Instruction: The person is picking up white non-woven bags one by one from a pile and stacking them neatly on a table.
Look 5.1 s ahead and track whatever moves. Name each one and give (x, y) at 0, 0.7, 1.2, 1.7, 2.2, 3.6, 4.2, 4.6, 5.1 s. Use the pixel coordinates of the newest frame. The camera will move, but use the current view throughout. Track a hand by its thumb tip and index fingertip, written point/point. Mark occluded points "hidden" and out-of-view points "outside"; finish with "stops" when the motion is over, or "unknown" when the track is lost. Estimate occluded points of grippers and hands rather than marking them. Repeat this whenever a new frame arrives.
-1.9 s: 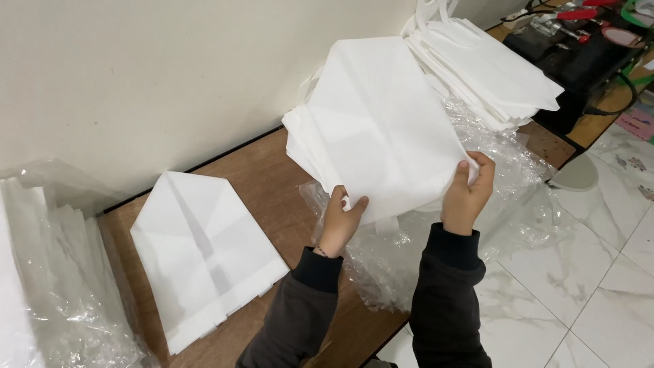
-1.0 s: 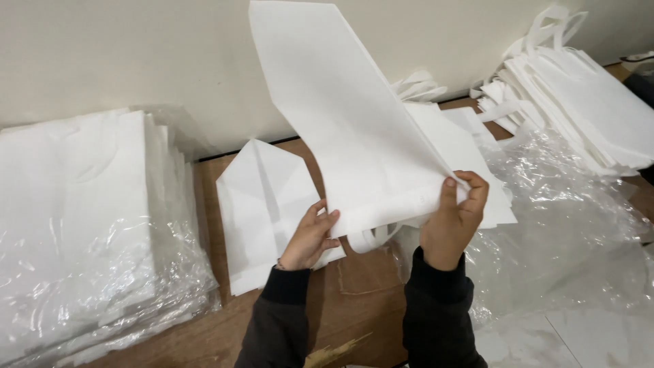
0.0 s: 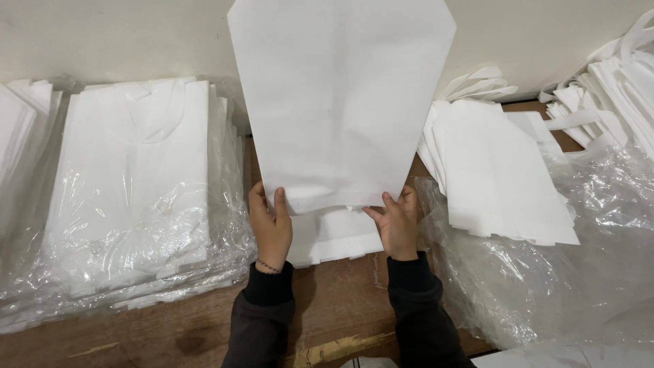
white non-woven bag: (335, 94) (317, 172) (317, 192) (332, 192) (337, 197) (333, 189) (334, 189) (333, 193) (336, 196)
left hand: (279, 190)/(270, 182) (286, 226)/(276, 222) (290, 237)/(278, 232) (303, 238)/(295, 227) (311, 249)/(304, 232) (319, 252)/(322, 243) (319, 258)/(329, 247) (325, 259)/(330, 254) (326, 269)/(338, 254)
right hand: (387, 189)/(392, 187) (368, 223)/(375, 220) (368, 233)/(375, 232) (389, 225)/(393, 216) (390, 237)/(392, 228) (375, 246)/(371, 223) (379, 242)/(382, 232) (387, 268)/(378, 238) (376, 269)/(389, 243)

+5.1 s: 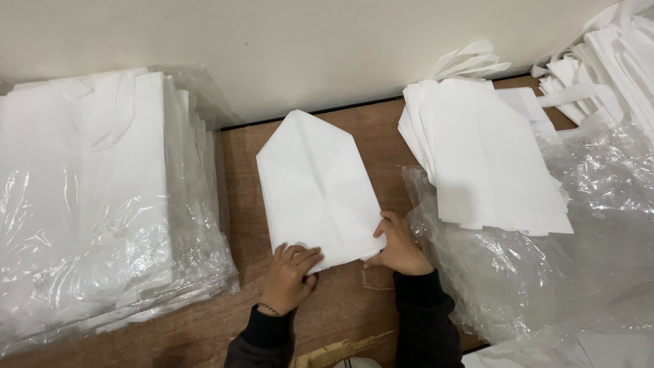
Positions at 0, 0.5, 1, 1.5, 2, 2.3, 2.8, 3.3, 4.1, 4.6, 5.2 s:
white non-woven bag: (488, 157) (488, 157) (488, 157) (488, 157) (498, 161) (500, 166) (512, 157) (343, 86) (314, 181) (313, 190) (316, 189)
left hand: (311, 272)/(322, 256) (310, 277)/(322, 254) (358, 258)/(337, 229) (475, 204)/(445, 202) (475, 209)/(471, 192) (477, 201)/(468, 184) (441, 196)/(439, 175) (277, 208)/(278, 194) (287, 250)/(276, 228) (289, 259)/(280, 233) (300, 253)/(277, 237)
right hand: (364, 268)/(376, 239) (367, 264)/(368, 241) (411, 239)/(408, 216) (574, 214)/(586, 223) (586, 207)/(576, 210) (598, 211)/(588, 204) (617, 207)/(631, 193) (416, 195)/(426, 190) (374, 223)/(384, 226) (376, 216)/(382, 225) (378, 225)/(387, 214)

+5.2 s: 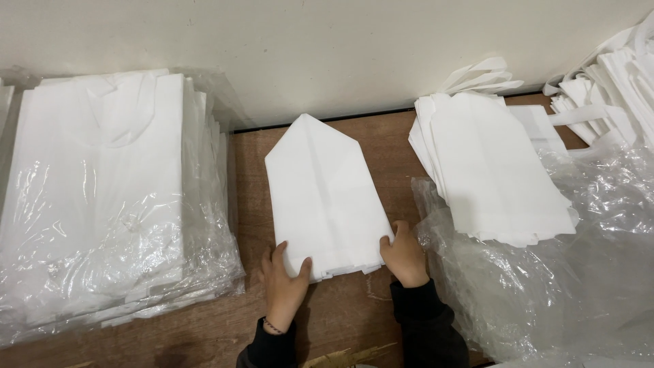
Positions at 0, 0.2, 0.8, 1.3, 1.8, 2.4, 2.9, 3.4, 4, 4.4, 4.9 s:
white non-woven bag: (495, 169) (495, 169) (495, 169) (495, 169) (495, 169) (495, 169) (495, 169) (517, 174) (572, 193) (547, 179) (389, 177)
left hand: (308, 260)/(284, 242) (289, 250)/(286, 241) (289, 260)/(284, 241) (296, 263)/(292, 248) (295, 261)/(291, 249) (426, 233)/(425, 226) (487, 229)/(457, 216) (491, 220)/(476, 208) (505, 231)/(484, 224) (461, 227)/(444, 228) (334, 219)/(317, 206)
right hand: (387, 235)/(395, 224) (385, 237)/(394, 224) (383, 235)/(389, 229) (383, 241)/(382, 229) (386, 239)/(387, 227) (567, 238)/(565, 234) (574, 226)/(583, 226) (584, 215)/(606, 221) outside (630, 204)/(647, 189) (441, 203)/(465, 189)

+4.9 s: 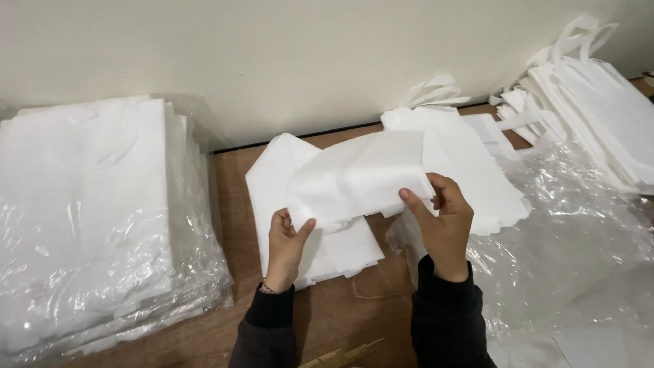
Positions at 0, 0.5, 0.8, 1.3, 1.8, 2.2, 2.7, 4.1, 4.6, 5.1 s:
white non-woven bag: (360, 179) (313, 182) (308, 196) (306, 203) (305, 206) (303, 209) (303, 210) (301, 211) (286, 208) (286, 208)
left hand: (313, 221)/(297, 210) (275, 226)/(261, 226) (280, 254)/(261, 243) (277, 263)/(277, 250) (285, 261)/(278, 253) (290, 268)/(276, 258) (285, 263)/(270, 251) (285, 256)/(269, 243) (393, 198)/(381, 187) (454, 205)/(427, 191)
right hand: (403, 192)/(422, 179) (373, 199)/(381, 198) (363, 222)/(371, 229) (358, 235)/(367, 245) (358, 239)/(368, 224) (359, 240)/(359, 223) (358, 238)/(356, 224) (361, 237)/(365, 226) (445, 218)/(454, 206) (530, 211)/(530, 207)

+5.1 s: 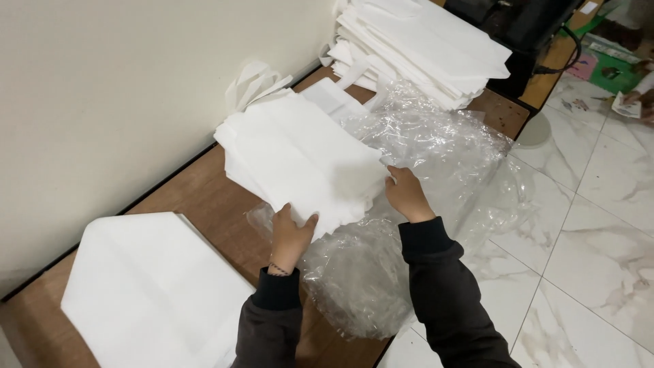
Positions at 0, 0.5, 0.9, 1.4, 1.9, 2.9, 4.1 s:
white non-woven bag: (306, 164) (310, 163) (314, 167) (322, 159) (330, 133) (179, 184) (119, 305)
left hand: (315, 214)/(287, 207) (307, 207)/(268, 204) (312, 218)/(294, 208) (311, 230)/(287, 195) (311, 241)/(278, 189) (164, 332)/(171, 276) outside
right hand: (389, 177)/(391, 168) (379, 176)/(394, 170) (388, 169)/(393, 168) (406, 153)/(409, 150) (431, 157)/(439, 152) (316, 300)/(335, 270) (199, 291)/(227, 269)

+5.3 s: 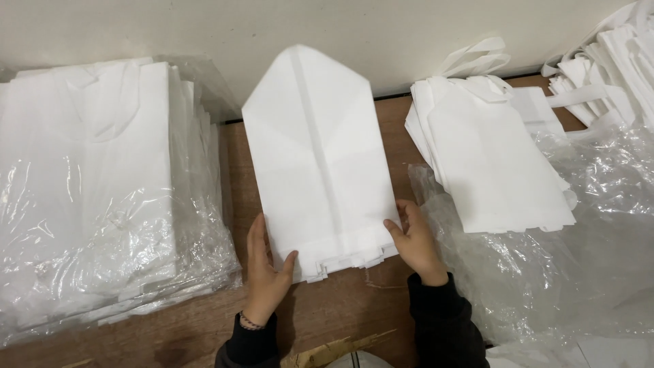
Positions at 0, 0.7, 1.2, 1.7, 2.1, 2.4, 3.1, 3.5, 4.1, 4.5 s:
white non-woven bag: (320, 164) (319, 190) (321, 191) (320, 196) (319, 198) (319, 197) (320, 198) stops
white non-woven bag: (492, 158) (492, 158) (492, 158) (492, 158) (492, 158) (492, 158) (492, 158) (492, 158) (492, 158) (499, 175)
left hand: (293, 253)/(260, 214) (299, 249)/(289, 234) (306, 249)/(287, 231) (309, 262)/(289, 236) (311, 262)/(290, 236) (311, 262)/(290, 236) (311, 261)/(291, 236) (320, 258)/(293, 231) (483, 223)/(454, 207) (478, 220)/(461, 215)
right hand: (388, 219)/(392, 205) (380, 224)/(379, 208) (381, 228)/(378, 215) (370, 235)/(377, 220) (368, 236)/(376, 219) (368, 235)/(377, 220) (371, 234)/(379, 219) (451, 229)/(458, 213) (587, 211)/(591, 211) (583, 218)/(597, 226)

